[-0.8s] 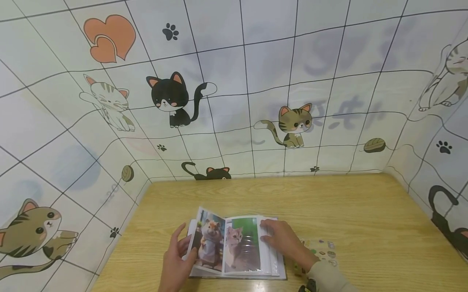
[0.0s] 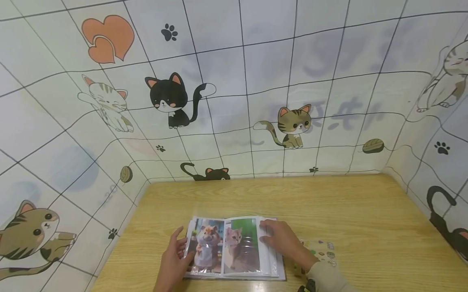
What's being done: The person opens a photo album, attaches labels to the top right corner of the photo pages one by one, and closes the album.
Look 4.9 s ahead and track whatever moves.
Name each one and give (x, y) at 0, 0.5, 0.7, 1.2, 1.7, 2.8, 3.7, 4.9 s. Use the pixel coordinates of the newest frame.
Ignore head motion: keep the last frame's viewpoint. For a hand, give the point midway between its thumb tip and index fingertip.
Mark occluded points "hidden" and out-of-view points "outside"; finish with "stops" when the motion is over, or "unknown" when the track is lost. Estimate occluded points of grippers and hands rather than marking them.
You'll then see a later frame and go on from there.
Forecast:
clear sticker sheet: (320, 256) (320, 256) (320, 256) (320, 256) (320, 256) (320, 256) (320, 256) (311, 265)
left hand: (192, 241) (192, 242) (192, 242) (196, 239) (221, 239) (303, 274) (311, 282) (312, 284)
right hand: (263, 234) (263, 233) (266, 229) (283, 226) (298, 238) (308, 245) (309, 245) (308, 234)

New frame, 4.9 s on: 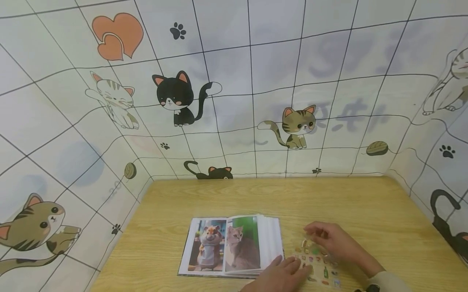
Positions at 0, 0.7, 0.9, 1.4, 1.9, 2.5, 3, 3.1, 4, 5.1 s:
clear sticker sheet: (316, 261) (316, 261) (315, 261) (312, 262) (312, 264) stops
left hand: (314, 284) (296, 243) (295, 240) (294, 240) stops
right hand: (310, 234) (309, 234) (309, 234) (308, 236) (307, 237) (304, 242) (303, 244) (303, 244) (303, 246) (306, 240)

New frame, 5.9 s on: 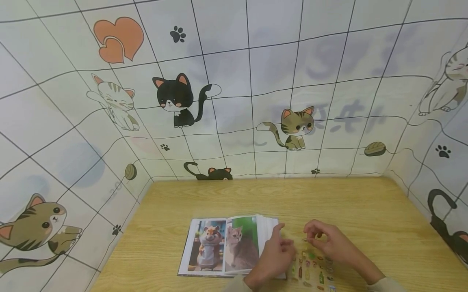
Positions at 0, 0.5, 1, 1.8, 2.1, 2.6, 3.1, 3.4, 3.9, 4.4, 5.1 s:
small pale sticker: (305, 239) (304, 239) (296, 237) (279, 233) (267, 233) (246, 226) (229, 221) (223, 220) stops
left hand: (293, 234) (294, 235) (283, 228) (247, 238) (241, 242) (240, 247) stops
right hand: (308, 237) (307, 237) (299, 235) (283, 231) (271, 230) (247, 227) (233, 220) (227, 218) (223, 218) (225, 220) (228, 220)

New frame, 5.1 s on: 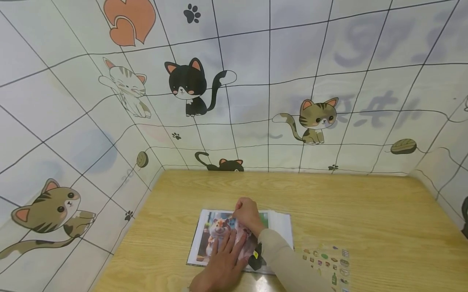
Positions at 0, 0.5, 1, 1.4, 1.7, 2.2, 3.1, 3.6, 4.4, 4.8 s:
right hand: (238, 215) (237, 215) (234, 215) (236, 214) (241, 212) (240, 210) (249, 209) (275, 218) (316, 242) (323, 250)

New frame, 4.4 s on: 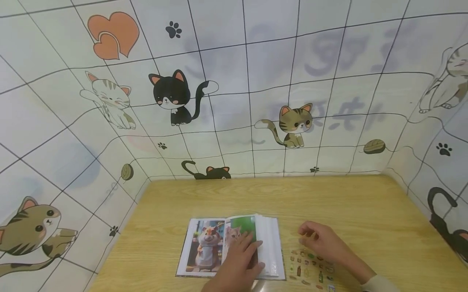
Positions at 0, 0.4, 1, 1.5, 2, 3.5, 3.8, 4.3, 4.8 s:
left hand: (266, 253) (288, 263) (306, 283) (309, 288) (310, 289) (298, 248) stops
right hand: (302, 238) (309, 246) (310, 249) (310, 249) (310, 248) (316, 234) (313, 236) (312, 237) (309, 237)

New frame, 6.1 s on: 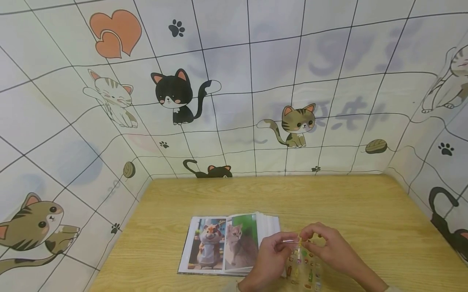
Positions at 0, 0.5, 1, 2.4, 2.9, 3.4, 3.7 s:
clear sticker sheet: (304, 264) (304, 264) (305, 264) (307, 262) (310, 259) stops

